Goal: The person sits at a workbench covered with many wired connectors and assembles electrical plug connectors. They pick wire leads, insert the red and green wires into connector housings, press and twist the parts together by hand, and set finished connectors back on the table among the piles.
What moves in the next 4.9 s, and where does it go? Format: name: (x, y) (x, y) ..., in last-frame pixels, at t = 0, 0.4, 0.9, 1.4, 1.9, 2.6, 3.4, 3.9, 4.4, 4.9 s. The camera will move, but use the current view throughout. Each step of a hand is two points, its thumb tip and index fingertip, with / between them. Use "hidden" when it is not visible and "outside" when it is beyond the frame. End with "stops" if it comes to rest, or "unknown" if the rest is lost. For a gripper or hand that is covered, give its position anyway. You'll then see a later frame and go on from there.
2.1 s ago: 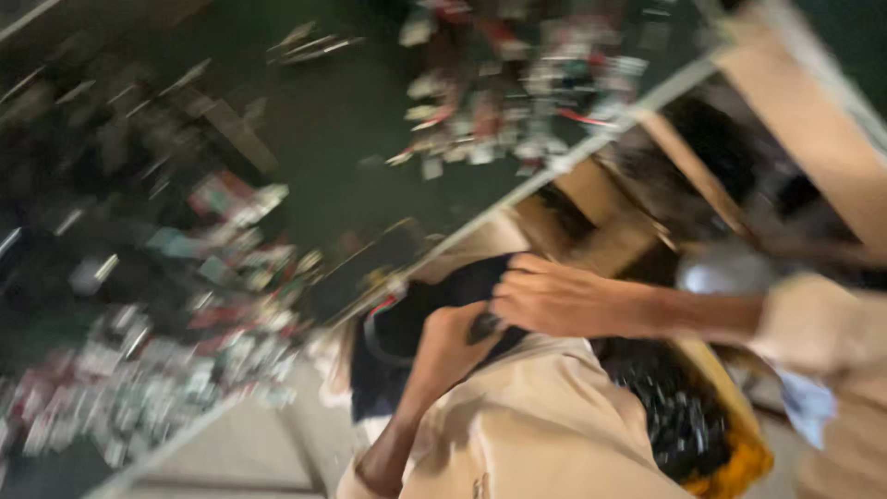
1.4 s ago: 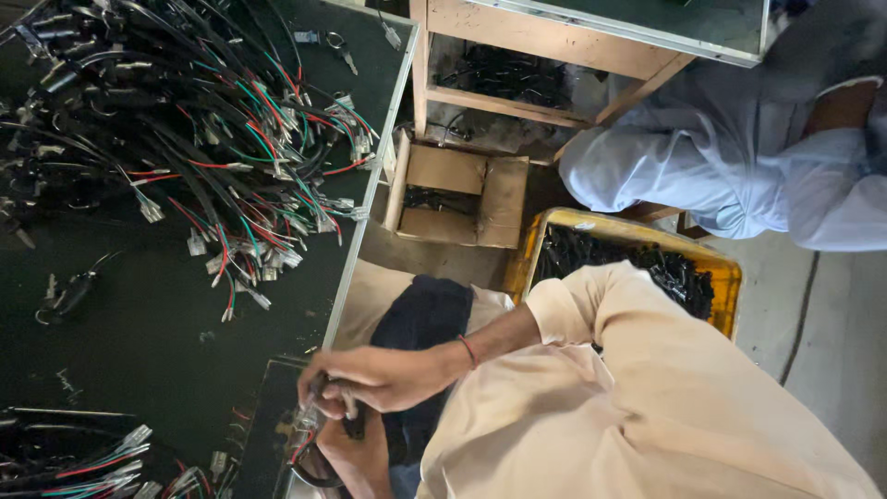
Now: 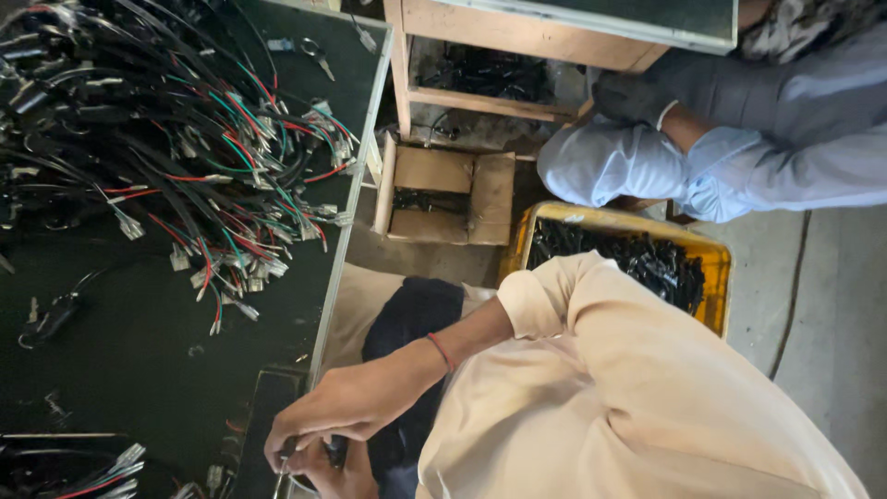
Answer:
black key switch with wire lead: (327, 455) (323, 478) (301, 475) (279, 469) (298, 470) outside outside outside hidden hidden
left hand: (359, 413)/(317, 407) (364, 428)/(325, 416) (343, 422)/(314, 413) (333, 412)/(298, 402) (329, 429)/(287, 420) outside/(96, 492) outside outside outside (310, 447)/(251, 433)
right hand: (318, 448)/(276, 458) (325, 463)/(286, 481) (318, 469)/(254, 486) (301, 461)/(256, 459) (295, 464)/(236, 457) (382, 488)/outside unknown

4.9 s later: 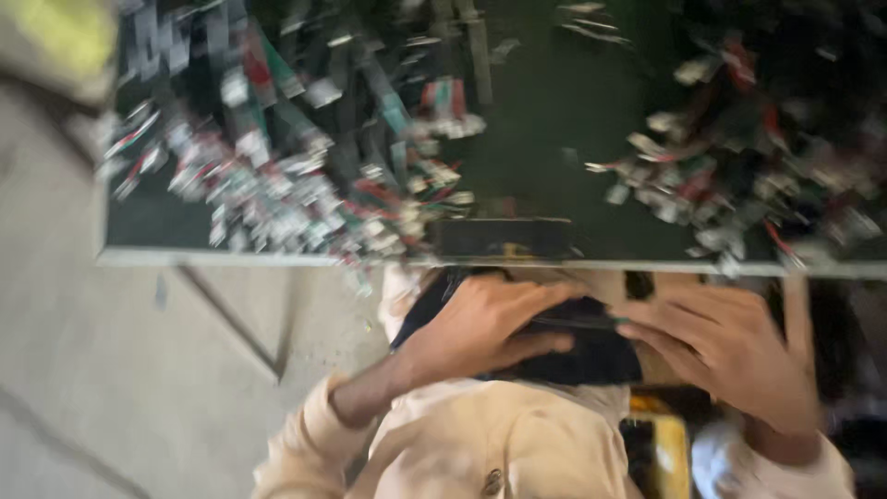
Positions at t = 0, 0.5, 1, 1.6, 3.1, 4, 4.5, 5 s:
black key switch with wire lead: (579, 319) (503, 313) (488, 294) (503, 318) (497, 331) (490, 330) (484, 326) (488, 332)
left hand: (548, 336)/(562, 287) (486, 298)/(487, 280) (474, 288)/(480, 297) (491, 290)/(503, 291) (490, 273)/(496, 276) (497, 264)/(497, 268) (484, 255)/(481, 259) (483, 271)/(478, 277)
right hand: (640, 339)/(635, 314) (548, 345)/(547, 308) (514, 323)/(517, 291) (518, 286)/(505, 285) (514, 251)/(507, 266) (516, 256)/(511, 263) (493, 273)/(489, 279) (494, 260)/(490, 260)

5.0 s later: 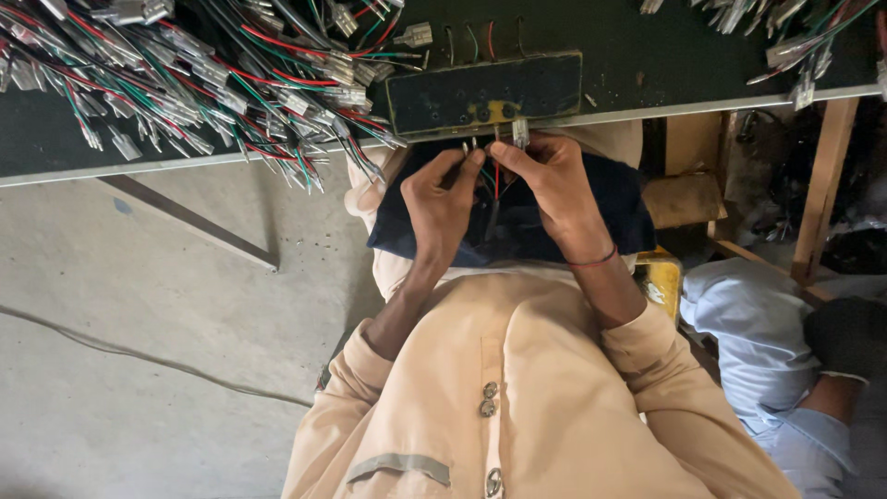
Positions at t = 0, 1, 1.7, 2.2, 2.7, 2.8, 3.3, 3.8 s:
black key switch with wire lead: (491, 230) (479, 231) (480, 228) (474, 222) (477, 228) (476, 227) (470, 227) (467, 229)
left hand: (477, 154)/(471, 162) (473, 148)/(473, 149) (470, 153)/(471, 154) (466, 138)/(463, 142) (455, 149)/(458, 156) (449, 147)/(454, 153) (450, 141)/(454, 149) (454, 142)/(462, 150)
right hand: (491, 141)/(485, 140) (489, 144)/(481, 146) (489, 143)/(481, 145) (487, 143)/(479, 143) (487, 143)/(479, 145) (484, 143)/(478, 146) (483, 145)/(479, 147) (484, 192)/(443, 153)

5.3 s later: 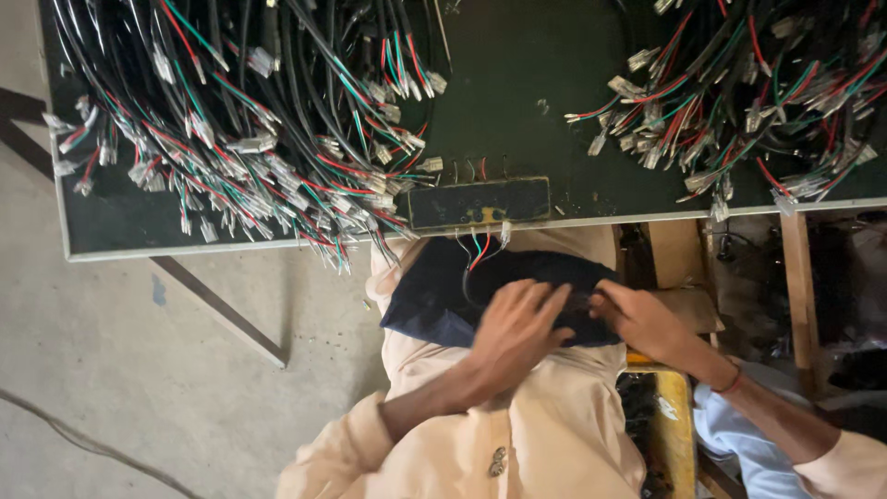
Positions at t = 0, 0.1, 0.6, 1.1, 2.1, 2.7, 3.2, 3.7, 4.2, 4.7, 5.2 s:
black key switch with wire lead: (480, 301) (518, 307) (491, 305) (489, 304) (483, 306) (480, 307) (493, 299) stops
left hand: (561, 336)/(558, 294) (506, 315)/(508, 307) (464, 243)/(464, 246) (467, 240)/(466, 248) (473, 247)/(474, 245) (467, 248)/(471, 245) (492, 262)/(485, 254) (489, 262)/(481, 257) (487, 263)/(481, 268) stops
right hand: (589, 298)/(593, 299) (602, 301)/(612, 307) (587, 319)/(592, 320) (518, 279)/(522, 266) (496, 242)/(489, 240) (505, 250)/(500, 249) (507, 241)/(499, 242) (507, 251)/(500, 252) (504, 247)/(500, 248) (504, 249)/(500, 252) (504, 252)/(501, 255)

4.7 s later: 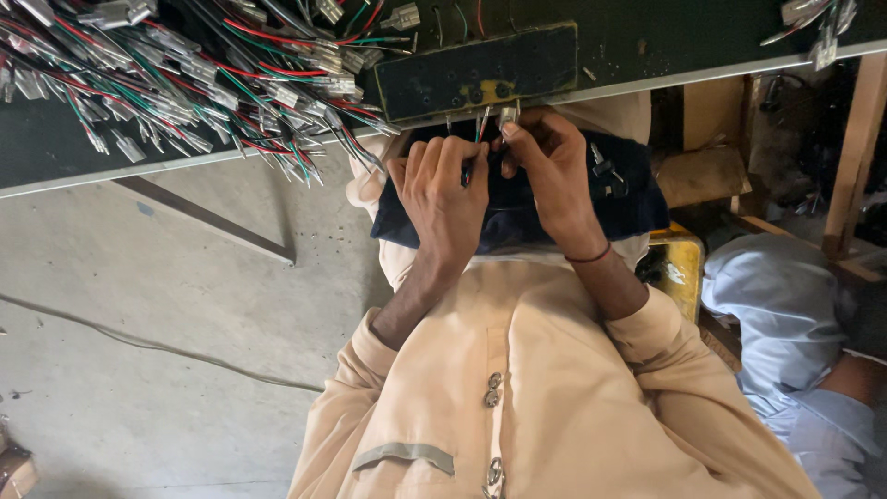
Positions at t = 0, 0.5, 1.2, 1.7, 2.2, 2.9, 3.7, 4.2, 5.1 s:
left hand: (484, 148)/(472, 160) (480, 153)/(472, 158) (486, 148)/(478, 136) unknown
right hand: (507, 124)/(501, 128) (507, 128)/(503, 132) (521, 124)/(515, 123) (521, 134)/(517, 131) (524, 123)/(514, 120) (525, 120)/(517, 121) (495, 127)/(490, 137) stops

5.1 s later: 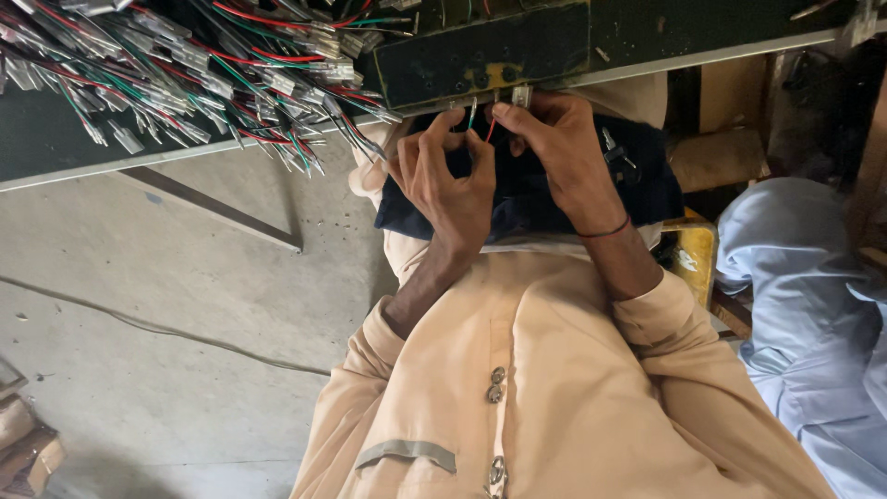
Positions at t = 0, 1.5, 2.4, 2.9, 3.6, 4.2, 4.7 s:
black key switch with wire lead: (499, 187) (482, 186) (476, 186) (483, 188) stops
left hand: (472, 135)/(456, 110) (452, 111)/(463, 113) (445, 105)/(456, 97) (457, 108)/(468, 105) (459, 106)/(464, 100) (454, 100)/(461, 92) (443, 99)/(461, 97)
right hand: (494, 101)/(487, 108) (499, 106)/(490, 108) (498, 109)/(490, 111) (486, 117)/(484, 114) (464, 126)/(459, 105) (456, 124)/(458, 104) (524, 165)/(526, 144)

